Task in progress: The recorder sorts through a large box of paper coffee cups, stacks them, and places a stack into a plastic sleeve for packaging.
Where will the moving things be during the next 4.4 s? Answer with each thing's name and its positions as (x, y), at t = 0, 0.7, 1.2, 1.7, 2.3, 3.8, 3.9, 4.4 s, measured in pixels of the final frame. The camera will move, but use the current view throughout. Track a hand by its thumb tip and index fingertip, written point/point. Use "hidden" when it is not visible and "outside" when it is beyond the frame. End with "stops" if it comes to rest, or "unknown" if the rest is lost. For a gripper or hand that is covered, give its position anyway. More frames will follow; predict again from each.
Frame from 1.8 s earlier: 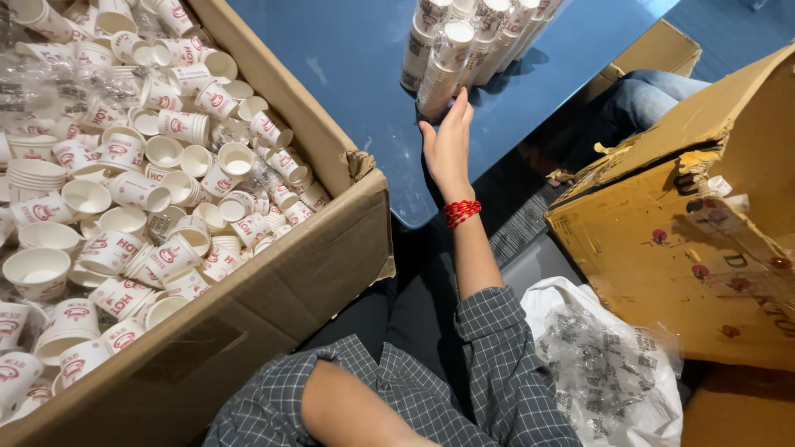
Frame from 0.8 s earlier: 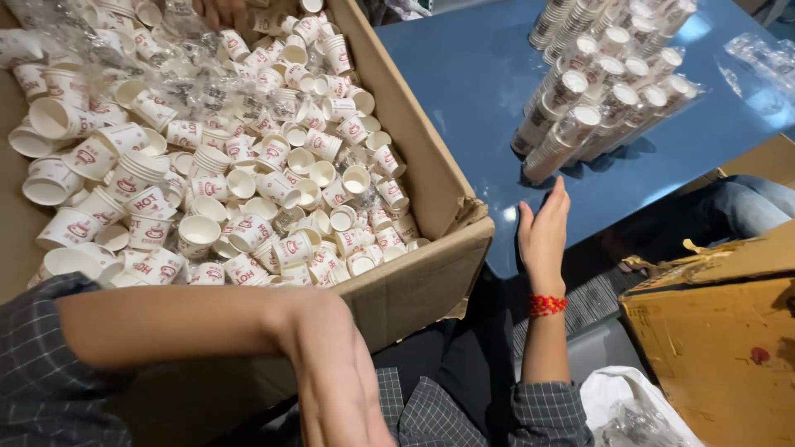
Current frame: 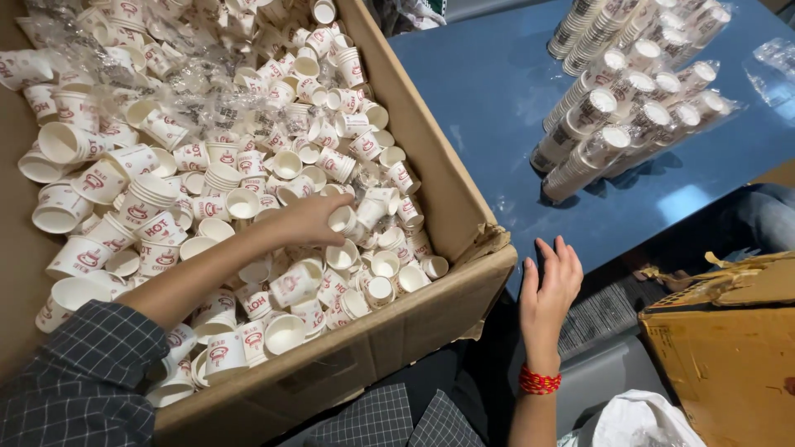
stack of white paper cups: hidden (391, 240) (421, 246) (474, 253) (453, 272) (443, 276) (444, 275) (435, 286)
white paper cup with red print: hidden hidden hidden (400, 242) (429, 262) hidden hidden hidden
left hand: (341, 240)/(349, 204) (396, 243)/(389, 217) (422, 273)/(404, 215) (422, 266)/(408, 233) (416, 257)/(430, 247) (364, 249)/(379, 225) (331, 270)/(337, 248) (332, 255)/(319, 252)
right hand: (529, 262)/(540, 243) (390, 270)/(421, 214) (437, 256)/(444, 212) (452, 277)/(487, 233) (432, 296)/(473, 258) (426, 292)/(466, 259) (428, 292)/(467, 257) (423, 302)/(459, 265)

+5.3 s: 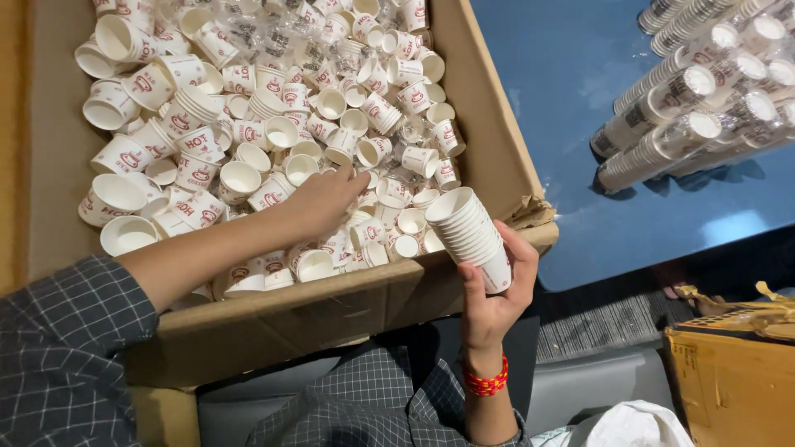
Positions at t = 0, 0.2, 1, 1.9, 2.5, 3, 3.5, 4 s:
stack of white paper cups: (470, 238) (470, 238) (451, 236) (439, 227) (436, 234) (438, 233) (446, 234) (466, 233)
small bunch of nested paper cups: hidden hidden hidden hidden hidden (378, 130) (393, 148) (436, 162)
left hand: (353, 214)/(357, 190) (358, 177)/(368, 175) (361, 165)/(353, 151) (403, 184)/(441, 146) (291, 195)/(290, 185) (366, 129)/(363, 128) (382, 146)/(385, 144) (417, 177)/(423, 175)
right hand: (463, 263)/(502, 227) (462, 264)/(501, 226) (451, 269)/(487, 229) (437, 269)/(481, 233) (435, 268)/(481, 234) (435, 270)/(481, 235) (443, 268)/(494, 239) (452, 271)/(505, 246)

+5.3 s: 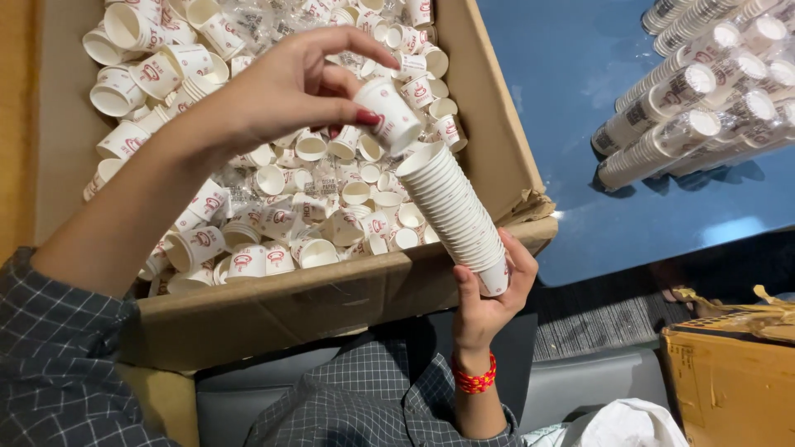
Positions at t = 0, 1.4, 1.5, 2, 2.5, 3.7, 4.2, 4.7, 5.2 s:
stack of white paper cups: (456, 217) (685, 260) (653, 235) (624, 225) (638, 216) (621, 236) (627, 220) (609, 226) (609, 226)
left hand: (366, 118)/(390, 71) (577, 259)/(610, 234) (571, 263)/(600, 225) (617, 256)/(647, 206) (629, 242)/(662, 201) (590, 263)/(667, 222) (588, 235)/(657, 206) (563, 260)/(626, 194) (566, 265)/(618, 201)
right hand: (459, 269)/(508, 235) (652, 263)/(735, 258) (619, 243)/(686, 230) (591, 240)/(636, 225) (589, 242)/(634, 226) (581, 252)/(626, 229) (572, 276)/(596, 257) outside outside

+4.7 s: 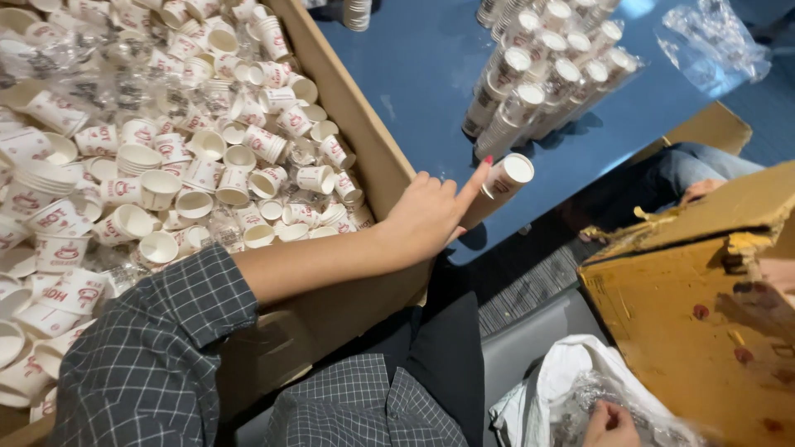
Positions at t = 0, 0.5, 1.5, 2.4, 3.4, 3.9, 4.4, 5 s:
left hand: (462, 230)/(485, 159) (464, 234)/(481, 166) (409, 333)/(430, 299) (415, 330)/(436, 298) (423, 329)/(437, 304) stops
right hand: (597, 396)/(600, 400) (601, 434)/(615, 425) (653, 428)/(666, 432) (570, 401)/(607, 385) (585, 414)/(593, 413) (570, 399)/(576, 398) (560, 397)/(566, 392) (579, 410)/(584, 409)

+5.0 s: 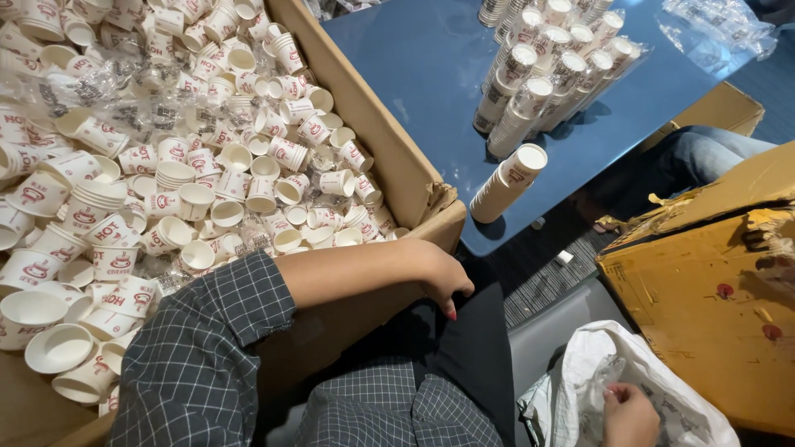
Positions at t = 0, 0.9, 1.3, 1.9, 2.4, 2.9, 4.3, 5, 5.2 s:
clear plastic sleeve: hidden hidden hidden hidden hidden hidden (517, 313) (546, 369) (548, 325)
left hand: (452, 321)/(465, 296) (451, 321)/(466, 295) (453, 322)/(466, 296) (451, 321)/(463, 296) (450, 317)/(465, 292) (525, 194)/(538, 137) (539, 251)/(531, 241) (533, 241)/(520, 251) (507, 327)/(511, 297)
right hand: (606, 392)/(612, 391) (592, 394)/(599, 394) (589, 394)/(595, 392) (589, 391)/(594, 390) (597, 398)/(614, 389) (560, 268)/(563, 256) (547, 291)/(546, 239) (592, 283)/(578, 282) (636, 304)/(653, 308)

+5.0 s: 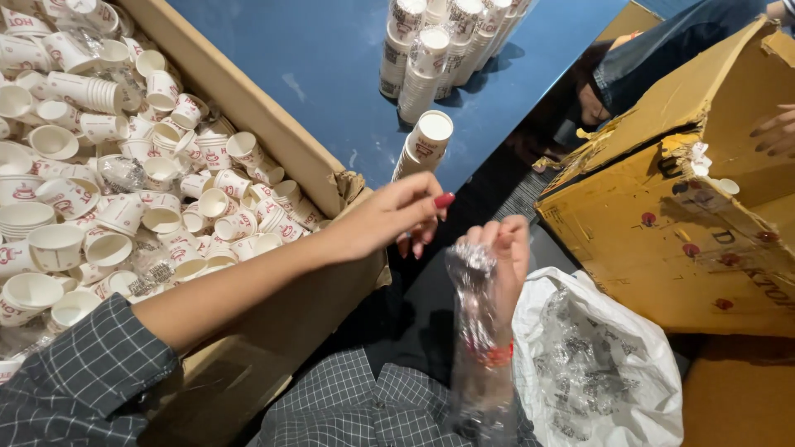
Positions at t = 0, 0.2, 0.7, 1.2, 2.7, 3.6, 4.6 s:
stack of white paper cups: (422, 149) (422, 149) (422, 149) (422, 149) (408, 158) (494, 223) (509, 153)
clear plastic sleeve: (478, 329) (477, 285) (526, 243) (468, 237) (411, 136) (507, 226) (515, 140)
left hand: (446, 207)/(439, 218) (438, 296)/(442, 264) (424, 225)/(424, 201) (445, 236)/(439, 235) (387, 159)/(382, 157) (467, 188)/(460, 177) (461, 184)/(479, 152)
right hand: (507, 237)/(496, 238) (550, 249)/(566, 248) (605, 285)/(622, 305) (512, 234)/(499, 207) (422, 161)/(425, 152) (485, 204)/(476, 192) (498, 219)/(492, 202)

